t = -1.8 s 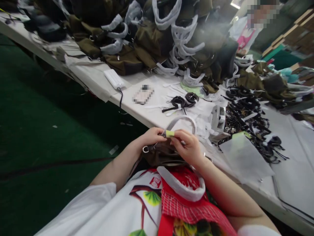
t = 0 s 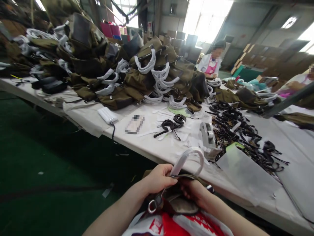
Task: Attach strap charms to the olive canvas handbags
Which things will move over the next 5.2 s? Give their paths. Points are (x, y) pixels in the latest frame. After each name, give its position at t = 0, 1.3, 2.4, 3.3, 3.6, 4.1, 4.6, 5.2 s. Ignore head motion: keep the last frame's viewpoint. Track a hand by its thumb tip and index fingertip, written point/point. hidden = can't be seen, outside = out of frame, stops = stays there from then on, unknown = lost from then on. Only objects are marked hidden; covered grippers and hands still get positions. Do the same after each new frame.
olive canvas handbag with white-wrapped handles: (176, 195) (183, 197) (186, 177) (199, 192) (195, 189) (190, 188) (185, 189) (183, 191)
left hand: (179, 186)/(179, 180) (170, 190)/(177, 186) (196, 157)/(195, 159) (199, 176)/(208, 170) (190, 169)/(193, 170) (189, 173)/(189, 165) (186, 174)/(185, 172) (175, 178)/(174, 182)
right hand: (180, 180)/(180, 187) (176, 189)/(178, 197) (220, 171)/(218, 173) (221, 177)/(219, 179) (229, 170)/(226, 172) (193, 178)/(191, 181) (187, 181)/(187, 182) (180, 194)/(181, 202)

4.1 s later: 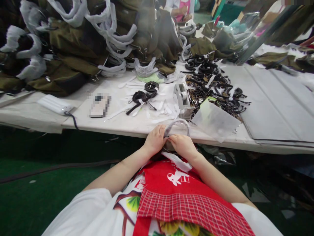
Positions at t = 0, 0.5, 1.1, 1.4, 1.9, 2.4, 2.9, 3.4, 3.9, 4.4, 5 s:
olive canvas handbag with white-wrapped handles: (168, 148) (164, 150) (162, 153) (159, 151) (155, 153) (155, 155) (155, 156) (155, 155) (155, 154) (156, 154) (158, 154)
left hand: (166, 137)/(166, 130) (163, 139)/(163, 137) (154, 145)/(153, 148) (148, 140)/(149, 143) (146, 145)/(144, 146) (142, 149)/(146, 149) (150, 153)/(151, 152) (148, 150)/(148, 153) stops
right hand: (169, 140)/(169, 142) (165, 144)/(166, 145) (159, 156)/(161, 161) (148, 164)/(150, 169) (146, 156)/(146, 154) (148, 151)/(149, 154) (150, 148)/(152, 154) (156, 148)/(154, 152) (158, 155)/(159, 160) (157, 155)/(159, 161) (149, 155)/(150, 161)

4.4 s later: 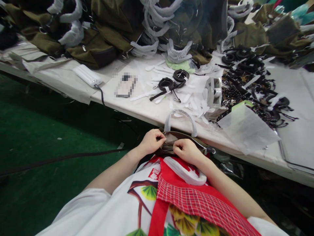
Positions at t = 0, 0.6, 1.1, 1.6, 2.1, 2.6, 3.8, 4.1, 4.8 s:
coiled black strap: (166, 85) (166, 85) (166, 85) (166, 85) (166, 85) (166, 85) (175, 109) (175, 108) (171, 109)
left hand: (165, 139)/(165, 142) (165, 139)/(164, 142) (162, 142)/(163, 142) (165, 141)/(163, 143) (162, 138)/(162, 140) (158, 119)/(158, 122) (165, 126)/(164, 124) (162, 131)/(165, 133) (163, 132)/(164, 132)
right hand: (175, 148)/(176, 155) (166, 145)/(166, 151) (165, 146)/(165, 152) (165, 145)/(165, 151) (168, 143)/(165, 141) (163, 137)/(161, 140) (169, 139)/(167, 143) (169, 137)/(167, 141) (169, 136)/(166, 135)

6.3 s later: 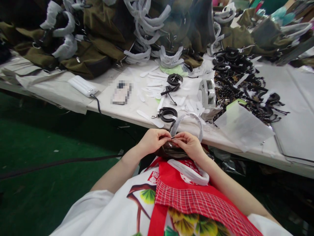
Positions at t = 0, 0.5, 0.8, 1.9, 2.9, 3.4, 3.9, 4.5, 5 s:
olive canvas handbag with white-wrapped handles: (174, 151) (175, 152) (175, 151) (169, 147) (174, 153) (171, 147) (168, 143) (160, 145) (169, 141)
coiled black strap: (168, 115) (168, 115) (168, 115) (164, 115) (184, 132) (173, 144) (167, 139) hidden hidden
left hand: (169, 139)/(171, 140) (170, 140)/(173, 140) (169, 140)/(172, 142) (151, 125)/(153, 121) (173, 143)/(171, 140) (163, 134)/(165, 135) (154, 127)/(156, 128) (148, 126)/(148, 125) (159, 132)/(160, 130)
right hand: (174, 141)/(174, 139) (174, 143)/(173, 142) (174, 143)/(173, 144) (170, 124)/(165, 117) (186, 143)/(180, 142) (183, 143)/(180, 141) (181, 151)/(177, 149) (185, 136)/(184, 140) (195, 131)/(190, 131)

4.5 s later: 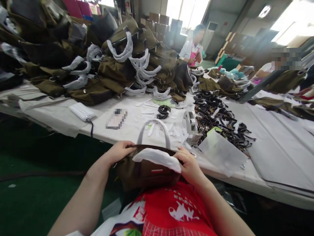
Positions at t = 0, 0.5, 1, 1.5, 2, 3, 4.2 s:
olive canvas handbag with white-wrapped handles: (148, 169) (157, 165) (152, 163) (153, 160) (154, 161) (159, 163) (159, 162)
leopard-print charm with metal ring: hidden hidden hidden hidden hidden (204, 130) (184, 171)
left hand: (138, 150)/(139, 150) (148, 156)/(150, 154) (163, 158)/(162, 154) (184, 155)/(184, 147) (186, 157)/(185, 148) (169, 157)/(174, 149) (188, 169)/(186, 172)
right hand: (172, 159)/(171, 164) (181, 155)/(177, 155) (201, 151)/(197, 146) (192, 147)/(191, 146) (193, 147)/(191, 148) (202, 130)/(203, 132) (196, 176)/(197, 179)

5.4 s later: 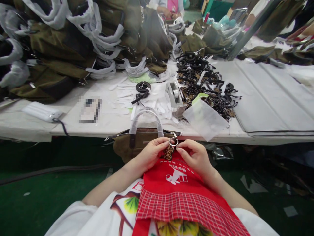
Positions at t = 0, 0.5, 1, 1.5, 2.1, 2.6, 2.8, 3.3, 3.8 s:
olive canvas handbag with white-wrapped handles: (140, 144) (140, 144) (140, 144) (142, 142) (145, 144) (147, 144) stops
leopard-print charm with metal ring: (171, 148) (179, 142) (180, 153) (179, 151) (164, 145) (162, 149) (162, 150) (163, 144) (164, 138)
left hand: (172, 143)/(174, 143) (176, 141)/(180, 139) (179, 148)/(181, 151) (171, 132)/(174, 133) (164, 134)/(160, 131) (168, 136)/(165, 132) (168, 129)/(167, 128) (168, 134)/(168, 134) (163, 133)/(161, 133)
right hand: (178, 149)/(177, 149) (182, 145)/(183, 150) (188, 154)/(189, 164) (181, 151)/(184, 159) (166, 145)/(168, 150) (163, 148)/(164, 152) (163, 147)/(163, 151) (162, 137)/(164, 140) (166, 135)/(165, 138)

